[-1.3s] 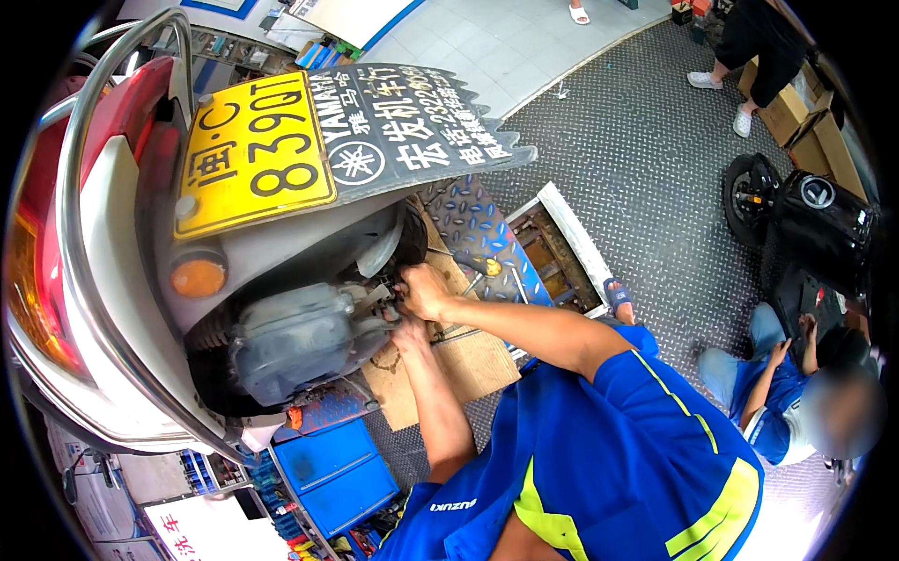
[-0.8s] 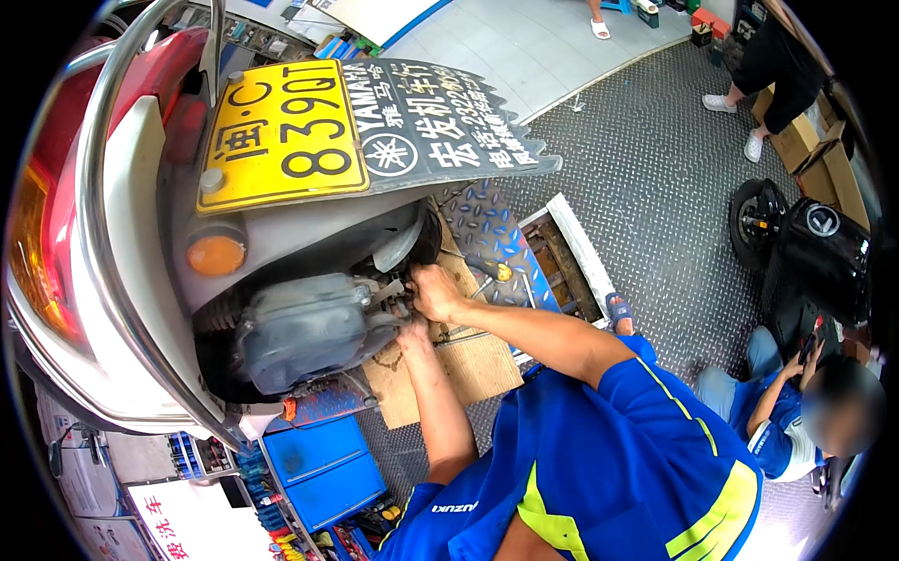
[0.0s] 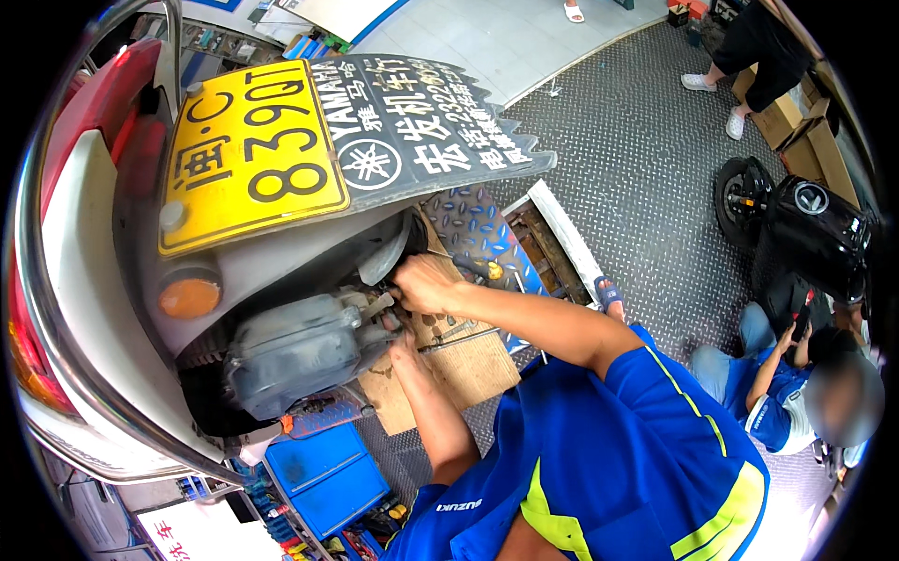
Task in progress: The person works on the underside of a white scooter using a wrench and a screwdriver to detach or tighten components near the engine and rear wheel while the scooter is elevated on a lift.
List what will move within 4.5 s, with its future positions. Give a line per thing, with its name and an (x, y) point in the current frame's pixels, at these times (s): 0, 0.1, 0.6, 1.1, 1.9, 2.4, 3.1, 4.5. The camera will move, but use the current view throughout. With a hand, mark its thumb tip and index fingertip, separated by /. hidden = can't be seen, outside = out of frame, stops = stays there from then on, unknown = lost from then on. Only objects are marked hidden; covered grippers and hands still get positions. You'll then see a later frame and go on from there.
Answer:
right hand: (402, 293)/(407, 288) (402, 294)/(408, 289) (392, 291)/(392, 284) (390, 294)/(397, 291) (389, 294)/(392, 291) (394, 299)/(394, 294) (388, 299)/(384, 289) (395, 300)/(396, 289)

